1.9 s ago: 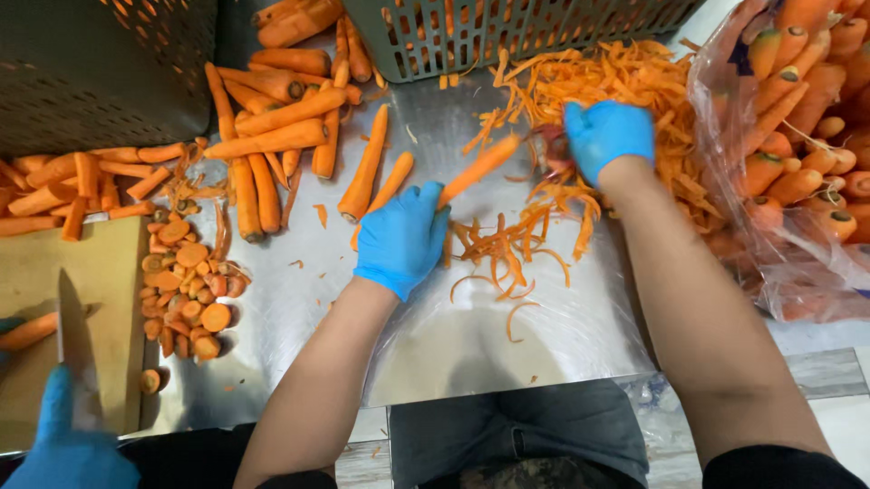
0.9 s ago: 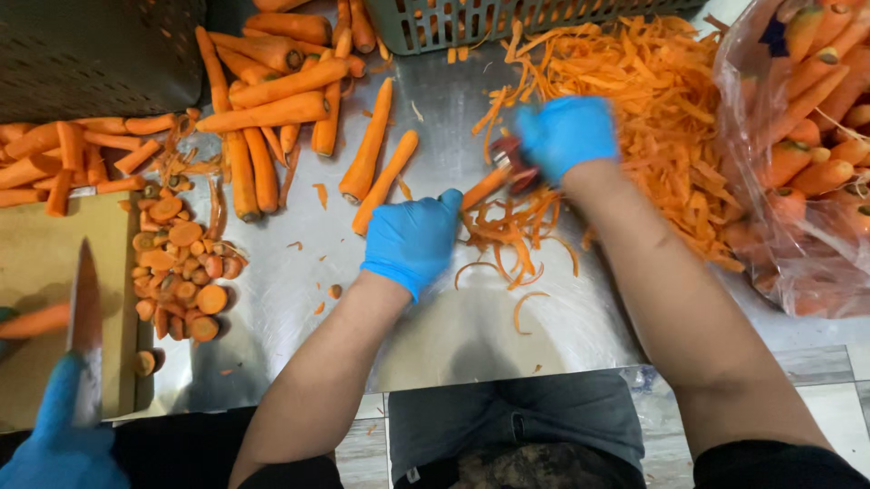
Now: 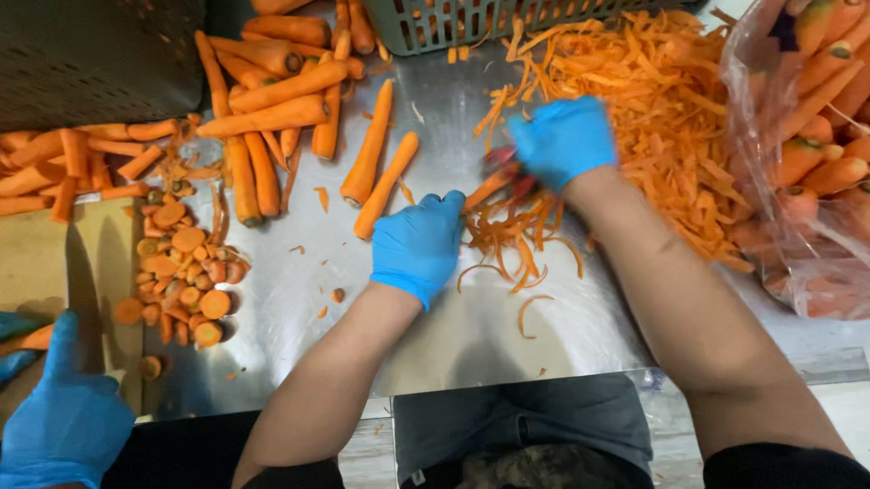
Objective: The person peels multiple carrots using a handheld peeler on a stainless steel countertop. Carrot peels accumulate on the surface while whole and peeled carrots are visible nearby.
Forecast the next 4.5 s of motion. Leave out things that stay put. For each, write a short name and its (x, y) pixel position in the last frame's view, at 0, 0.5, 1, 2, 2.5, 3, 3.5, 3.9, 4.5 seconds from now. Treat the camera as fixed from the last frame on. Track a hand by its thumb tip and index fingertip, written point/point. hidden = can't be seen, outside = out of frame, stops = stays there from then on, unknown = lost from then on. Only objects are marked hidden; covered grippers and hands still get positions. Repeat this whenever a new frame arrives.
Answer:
red handheld peeler: (508, 171) (536, 156) (556, 133) (543, 156) (474, 230) (545, 113) (563, 194) stops
slender carrot: (478, 196) (476, 197) (475, 201) (378, 143) (368, 137) (370, 132) (359, 168) stops
thin peeled carrot: (386, 185) (386, 185) (386, 185) (330, 180) (288, 218) (306, 214) (328, 191) stops
thick tapered peeled carrot: (368, 145) (368, 145) (368, 145) (331, 142) (327, 139) (329, 148) stops
small clump of carrot peels: (514, 234) (514, 234) (514, 234) (514, 234) (492, 242) hidden hidden hidden hidden
left hand: (451, 222)/(451, 211) (456, 225)/(440, 220) (450, 221)/(440, 220) (380, 174)/(365, 153) (359, 172)/(343, 151) (393, 185)/(377, 146) (441, 210)/(447, 170) (456, 210)/(461, 173) (465, 208)/(467, 167)
right hand: (517, 136)/(541, 148) (532, 121)/(539, 146) (552, 96)/(579, 116) (553, 108)/(576, 131) (469, 274)/(468, 230) (498, 138)/(492, 118) (565, 91)/(602, 73) (757, 15)/(812, 13) (761, 40)/(824, 11)

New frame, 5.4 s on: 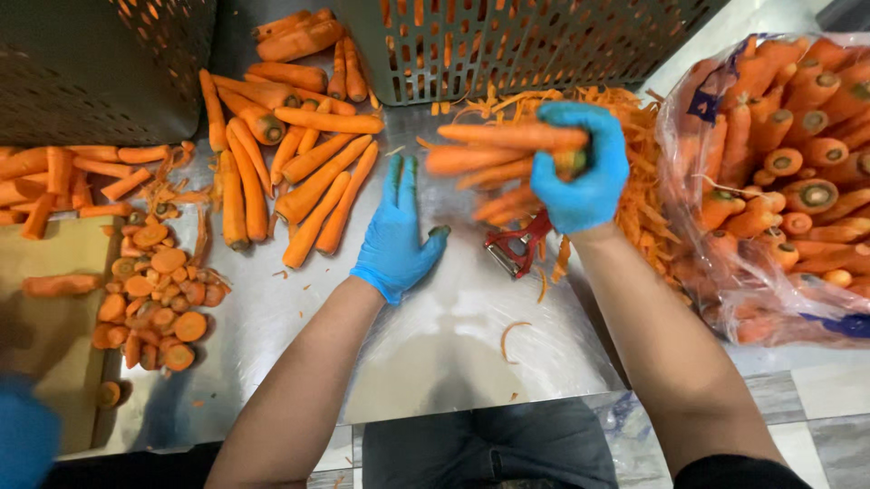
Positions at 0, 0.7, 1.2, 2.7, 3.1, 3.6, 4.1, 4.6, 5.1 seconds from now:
red handheld peeler: (519, 244) (520, 188) (500, 212) (463, 227) (472, 242) (473, 193) (528, 162) (470, 226) (523, 184)
tapered carrot with a dark stem end: hidden (450, 183) (453, 203) (439, 202) (459, 211) (462, 207) (474, 212) (459, 225) (471, 202)
bunch of unpeeled carrots: (510, 160) (483, 139) stops
left hand: (442, 231)/(406, 159) (429, 217)/(408, 199) (450, 244)/(430, 211) (443, 251)/(422, 173) (454, 244)/(447, 185) (426, 211)/(427, 183) (435, 245)/(422, 240) (468, 235)/(456, 245) (456, 236)/(439, 246)
right hand: (548, 152)/(566, 120) (537, 204)/(547, 186) (514, 227)/(502, 214) (443, 254)/(459, 230) (452, 276)/(461, 240) (487, 229)/(493, 201) (546, 169)/(561, 171) (479, 199)/(504, 213) (529, 153)/(551, 171)

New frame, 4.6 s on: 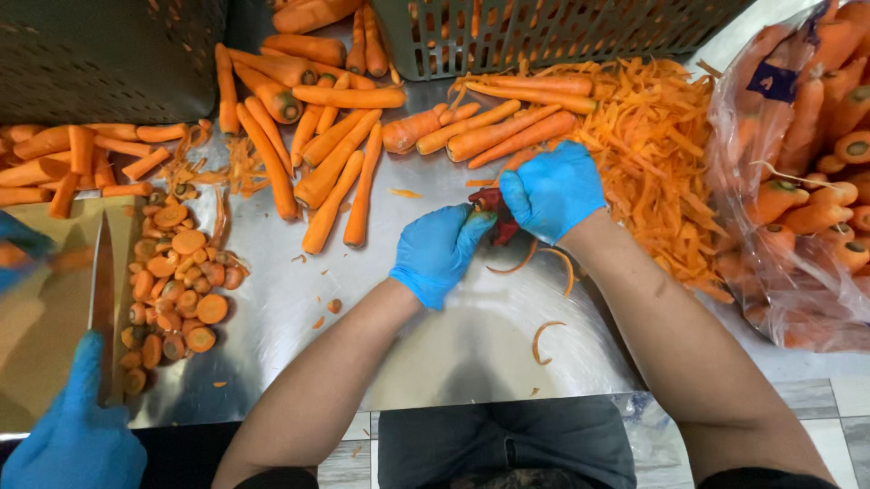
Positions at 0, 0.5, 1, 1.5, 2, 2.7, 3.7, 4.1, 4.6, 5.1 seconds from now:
red handheld peeler: (495, 212) (547, 166) (497, 209) (494, 210) (508, 212) (550, 178) (520, 203) (554, 182) (535, 193) (551, 170)
tapered carrot with a dark stem end: (481, 208) (495, 184) (476, 222) (479, 227) (483, 230) (501, 216) (506, 227) (507, 214) (499, 225) (510, 206)
left hand: (491, 220)/(477, 228) (479, 220)/(460, 229) (492, 231)/(467, 237) (492, 239)/(471, 227) (489, 249)/(462, 246) (481, 263)/(455, 247) (474, 263)/(466, 250) (472, 242)/(457, 229) (483, 254)/(464, 265) (487, 235)/(462, 240)
right hand: (503, 181)/(529, 196) (559, 131)/(581, 151) (513, 172)/(538, 183) (514, 176)/(535, 185) (520, 186)/(539, 190) (553, 137)/(569, 163) (534, 179)/(552, 184) (573, 136)/(593, 160) (549, 155)/(577, 177) (566, 146)/(570, 171)

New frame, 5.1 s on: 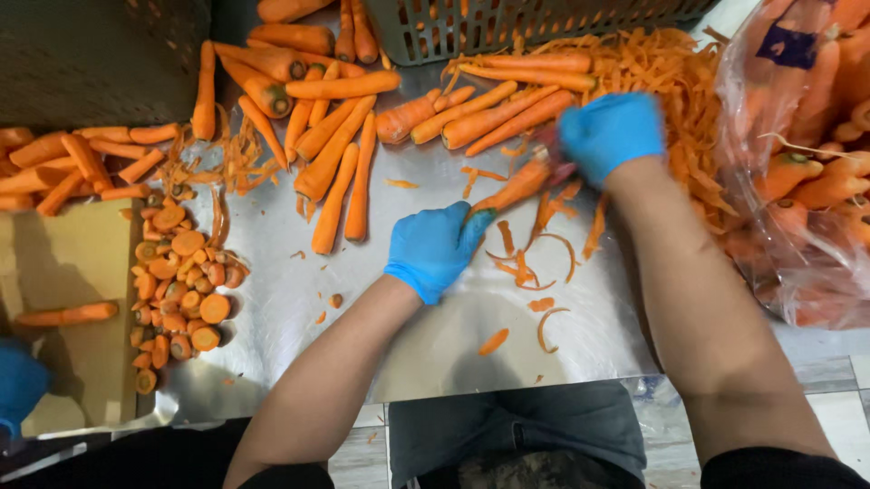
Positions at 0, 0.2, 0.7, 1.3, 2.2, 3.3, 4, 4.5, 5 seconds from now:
red handheld peeler: (553, 151) (552, 153) (544, 152) (495, 197) (493, 201) (549, 151) (538, 172) (545, 160) (562, 140)
tapered carrot with a dark stem end: (511, 190) (508, 189) (503, 184) (480, 213) (485, 217) (499, 197) (501, 177) (487, 176) (495, 195)
left hand: (489, 221)/(464, 227) (488, 220)/(462, 221) (488, 215)/(461, 226) (492, 225)/(463, 223) (487, 237)/(460, 230) (478, 244)/(463, 237) (485, 229)/(469, 213) (478, 224)/(454, 224) (495, 236)/(463, 241)
right hand: (568, 125)/(573, 151) (568, 115)/(569, 135) (564, 109)/(586, 131) (514, 158)/(538, 173) (512, 161)/(532, 175) (550, 113)/(567, 130) (549, 141)/(566, 151) (545, 125)/(567, 147) (582, 100)/(598, 126)

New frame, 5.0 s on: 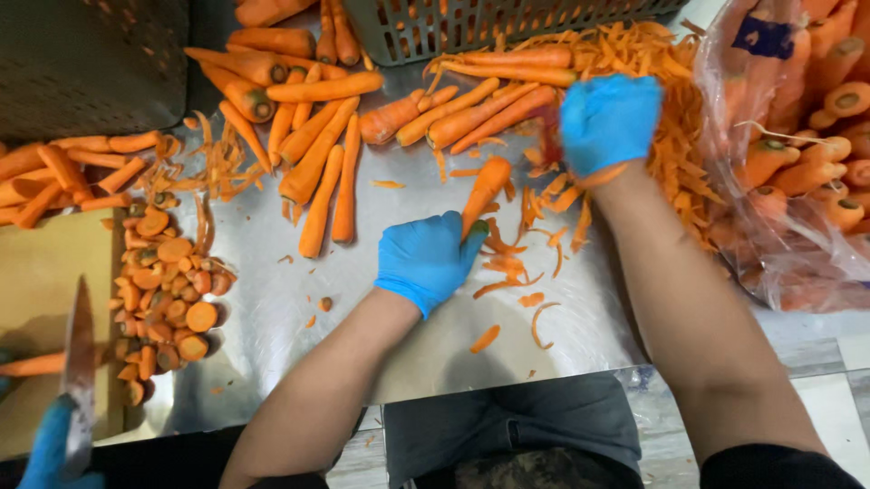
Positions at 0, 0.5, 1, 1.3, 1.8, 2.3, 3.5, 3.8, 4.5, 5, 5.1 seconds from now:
red handheld peeler: (548, 136) (527, 162) (560, 129) (480, 195) (485, 182) (496, 170) (564, 120) (490, 186) (515, 171) (513, 178) (510, 181)
slender carrot: (347, 178) (347, 178) (347, 178) (347, 178) (347, 178) (347, 178) (347, 178) (347, 178) (288, 199) (262, 208) (279, 208)
tapered carrot with a dark stem end: (483, 193) (479, 192) (477, 194) (465, 210) (465, 200) (467, 199) (467, 194) (464, 191) (357, 146) hidden hidden
thin peeled carrot: (321, 201) (321, 201) (321, 201) (321, 201) (321, 201) (321, 201) (321, 201) (321, 201) (287, 189) (263, 181) (265, 186)
thick tapered peeled carrot: (317, 152) (317, 152) (317, 152) (317, 152) (317, 152) (317, 152) (317, 152) (317, 152) (284, 153) (273, 154) (272, 158)
left hand: (484, 234)/(453, 240) (474, 223)/(460, 197) (472, 227)/(449, 212) (472, 229)/(448, 213) (447, 228)/(436, 220) (452, 224)/(435, 219) (462, 218)/(453, 210) (456, 208)/(454, 209) (361, 159)/(349, 122) (372, 168)/(344, 167) (384, 165)/(351, 144)
right hand: (565, 95)/(582, 121) (539, 129)/(549, 147) (573, 82)/(589, 114) (494, 151)/(518, 161) (489, 142)/(513, 158) (499, 129)/(521, 149) (601, 72)/(607, 108) (510, 146)/(528, 165) (520, 129)/(536, 141) (514, 136)/(530, 148) (513, 140)/(527, 153)

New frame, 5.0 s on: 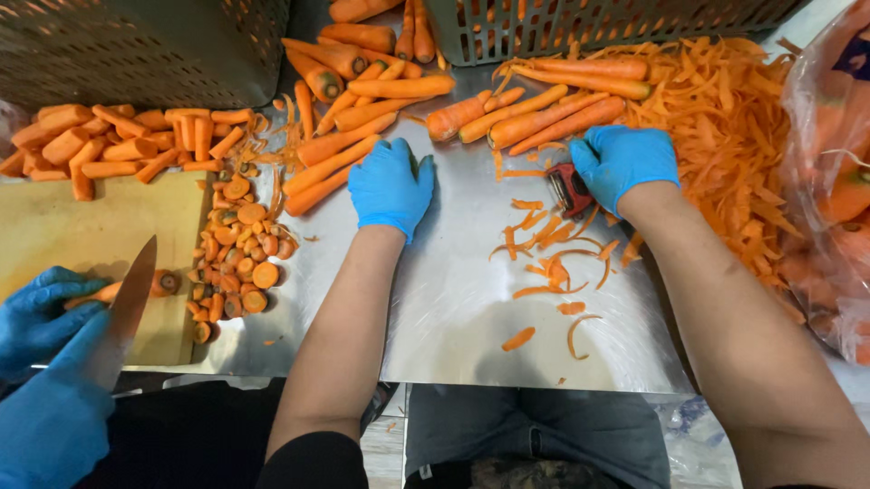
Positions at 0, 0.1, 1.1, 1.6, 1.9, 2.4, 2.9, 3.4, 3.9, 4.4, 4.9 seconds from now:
red handheld peeler: (570, 189) (565, 192) (573, 186) (533, 208) (622, 146) (605, 146) (570, 166) (575, 165) (554, 172) (580, 160) (656, 113)
short stubby carrot: (457, 117) (457, 117) (501, 176) (514, 216) (540, 190) (529, 184) (528, 179) (521, 170) (520, 175) (536, 178) (536, 187)
left hand: (430, 164)/(404, 160) (442, 162)/(414, 139) (457, 191)/(454, 173) (515, 231)/(491, 227) (509, 227)/(486, 224) (505, 215)/(483, 232) (498, 202)/(484, 234) (484, 199)/(477, 193) (508, 213)/(482, 208) (519, 216)/(497, 220) (509, 206)/(498, 219)
right hand: (576, 147)/(592, 161) (574, 151)/(587, 165) (586, 143)/(597, 151) (558, 158)/(578, 175) (637, 91)/(655, 124) (617, 110)/(634, 117) (579, 136)/(596, 151) (594, 122)/(609, 145) (569, 138)/(577, 160) (598, 108)/(613, 132) (682, 75)/(682, 89)

